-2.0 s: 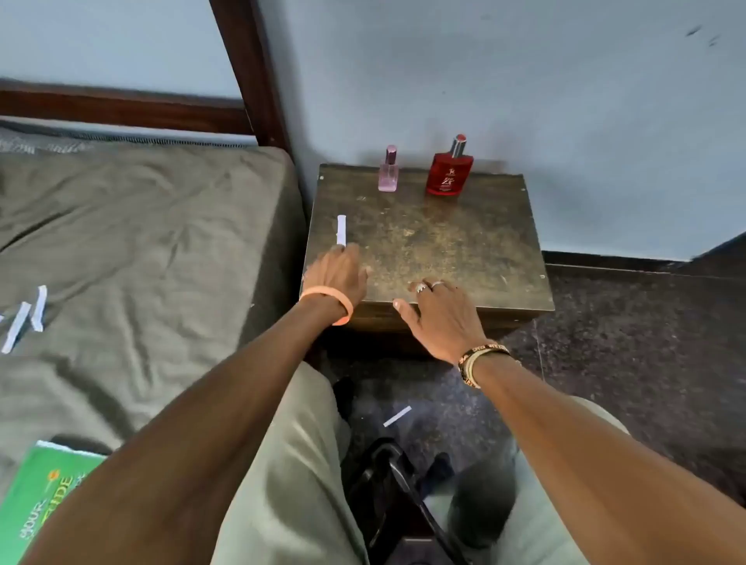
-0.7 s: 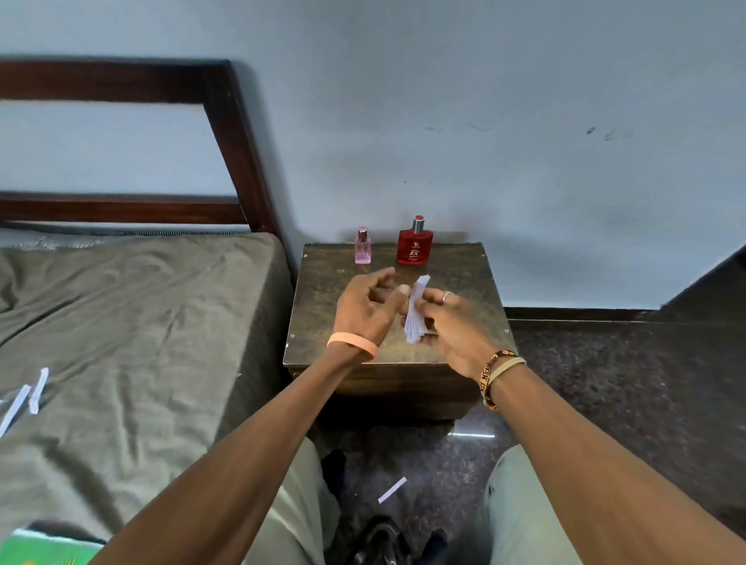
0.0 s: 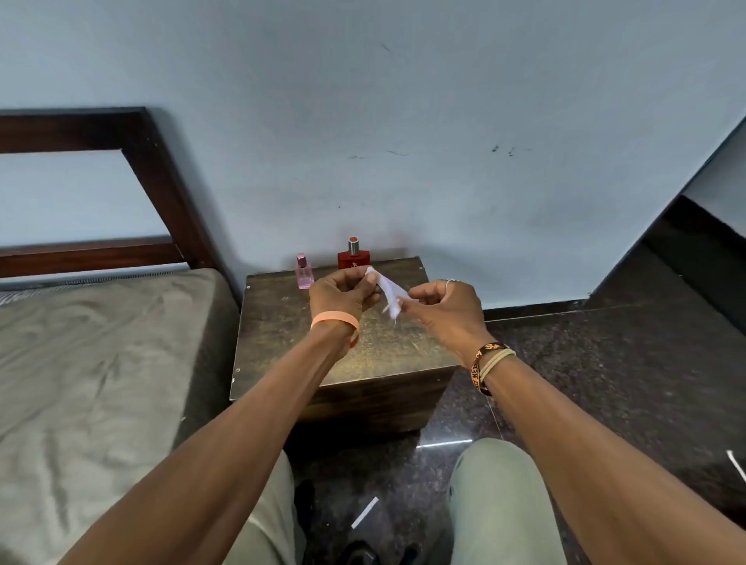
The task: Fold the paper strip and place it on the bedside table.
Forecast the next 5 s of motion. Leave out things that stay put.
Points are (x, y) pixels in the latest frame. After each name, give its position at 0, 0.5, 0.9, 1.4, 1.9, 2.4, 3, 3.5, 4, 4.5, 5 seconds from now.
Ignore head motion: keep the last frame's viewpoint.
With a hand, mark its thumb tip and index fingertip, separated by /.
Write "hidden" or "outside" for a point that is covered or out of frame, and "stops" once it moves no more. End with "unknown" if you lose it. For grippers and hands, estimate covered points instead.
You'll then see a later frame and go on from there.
stack of white paper strips: (389, 291) (344, 285) (347, 289) (345, 291) (350, 323) (344, 327) (291, 332) (276, 356) (279, 349) stops
single white paper strip: hidden hidden hidden hidden hidden hidden hidden (299, 345) (328, 343) (355, 336) (349, 342)
left hand: (374, 278)/(373, 273) (331, 278)/(328, 275) (334, 284)/(332, 280) (331, 284)/(327, 279) (333, 291)/(333, 288) (322, 296)/(324, 296) (285, 322)/(285, 326) (275, 329)/(279, 331) (321, 317)/(321, 320) (351, 320)/(351, 316) (345, 326)/(347, 323)
right hand: (395, 298)/(408, 295) (359, 280)/(364, 283) (343, 300)/(357, 298) (353, 292)/(355, 284) (330, 300)/(334, 304) (327, 299)/(331, 310) (282, 309)/(285, 320) (294, 330)/(295, 331) (316, 326)/(319, 319) (354, 346)/(363, 336) (348, 349)/(358, 341)

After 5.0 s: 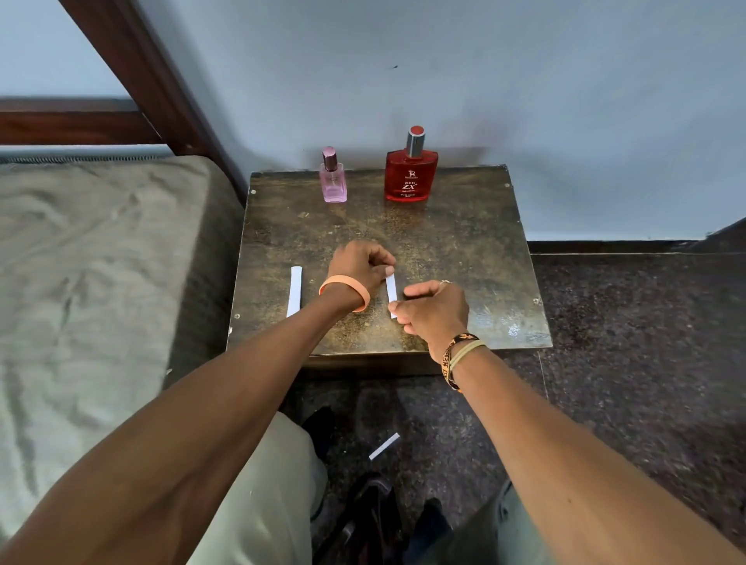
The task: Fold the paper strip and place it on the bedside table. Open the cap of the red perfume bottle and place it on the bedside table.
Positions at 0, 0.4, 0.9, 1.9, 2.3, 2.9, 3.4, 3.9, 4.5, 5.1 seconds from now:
red perfume bottle: (410, 176) (410, 176) (410, 176) (412, 182) (485, 219) (517, 281) (522, 276) (528, 285) stops
silver perfume cap with red top: (415, 141) (415, 141) (415, 141) (418, 152) (501, 180) (542, 257) stops
left hand: (388, 269)/(390, 265) (389, 267)/(390, 263) (381, 257)/(379, 256) (384, 183)/(390, 161) (445, 220)/(466, 183) (488, 288)/(507, 244) (511, 279)/(519, 224) (548, 264)/(555, 241) (546, 265)/(554, 242) (537, 270)/(547, 241)
right hand: (390, 305)/(406, 295) (386, 303)/(406, 296) (388, 295)/(409, 301) (411, 186)/(418, 161) (481, 222)/(496, 197) (523, 289)/(540, 270) (510, 286)/(525, 269) (524, 285)/(528, 279) (522, 292)/(531, 287) (517, 295)/(529, 277)

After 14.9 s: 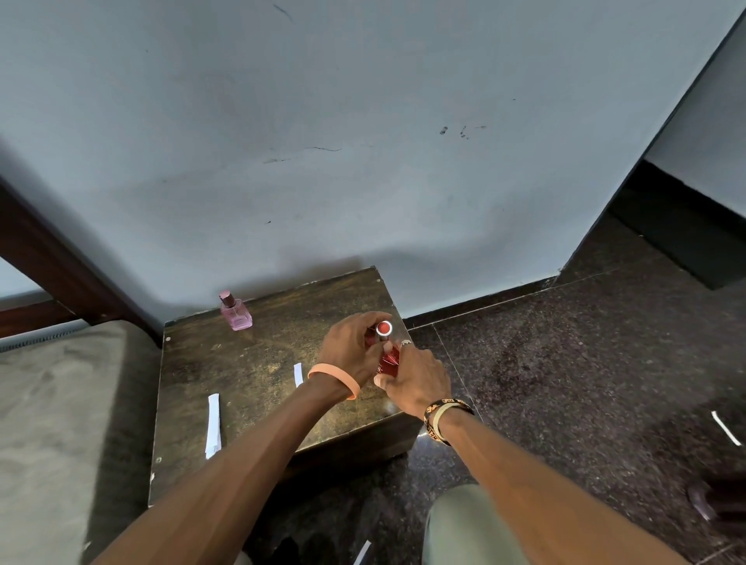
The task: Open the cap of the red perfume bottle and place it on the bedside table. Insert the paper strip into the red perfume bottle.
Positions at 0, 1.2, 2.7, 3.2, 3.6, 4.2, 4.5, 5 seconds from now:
single white paper strip: (298, 377) (298, 377) (300, 396) (306, 391) (331, 349) (345, 373) (334, 368) (306, 364)
red perfume bottle: (388, 360) (378, 362) (378, 362) (378, 362) (378, 362) (374, 359) (360, 347) (362, 364)
silver perfume cap with red top: (384, 330) (174, 368) (190, 383) stops
left hand: (384, 340)/(388, 314) (193, 379)/(186, 359) (291, 369)/(292, 373) (306, 363)/(303, 361) (324, 317)/(326, 320) (342, 344)/(347, 348) (334, 342)/(340, 343) (301, 334)/(309, 335)
right hand: (376, 375)/(392, 354) (185, 373)/(175, 362) (292, 398)/(300, 380) (292, 373)/(295, 383) (335, 353)/(366, 306) (367, 357)/(378, 333) (347, 335)/(363, 308) (354, 348)/(355, 293)

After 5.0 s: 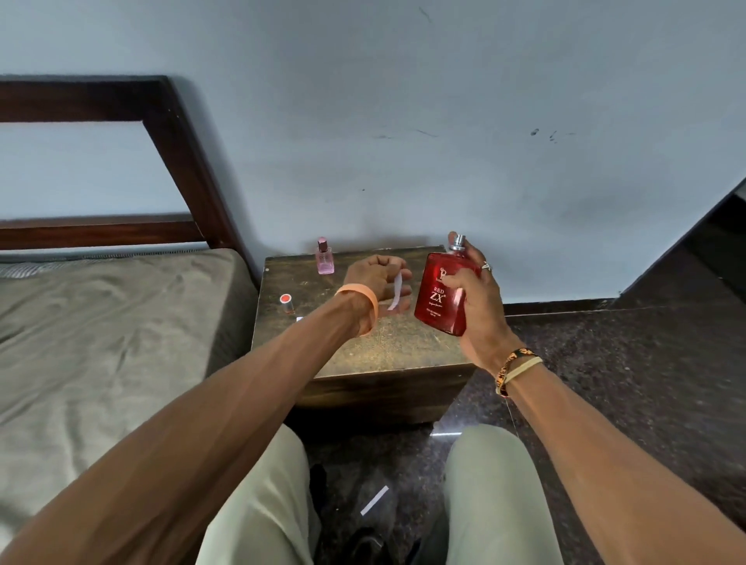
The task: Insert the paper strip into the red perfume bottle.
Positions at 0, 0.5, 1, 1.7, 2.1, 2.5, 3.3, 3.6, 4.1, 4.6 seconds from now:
single white paper strip: (397, 290) (399, 261) (406, 269) (401, 269) (402, 274) (397, 271) (396, 289) (400, 306) (402, 306) (414, 309)
red perfume bottle: (445, 294) (457, 308) (438, 294) (429, 301) (426, 291) (428, 310) (436, 289) (427, 293) (428, 297) (436, 301)
left hand: (398, 267)/(405, 267) (398, 245)/(398, 240) (406, 251)/(403, 244) (399, 249)/(398, 243) (403, 257)/(403, 251) (395, 252)/(394, 247) (401, 271)/(400, 265) (408, 286)/(408, 281) (409, 289)/(408, 285) (421, 292)/(420, 288)
right hand: (443, 278)/(451, 239) (456, 291)/(442, 236) (419, 305)/(427, 235) (421, 319)/(416, 259) (417, 307)/(416, 250) (415, 328)/(417, 272) (410, 292)/(441, 256) (412, 300)/(419, 262) (408, 305)/(415, 289) (419, 307)/(429, 295)

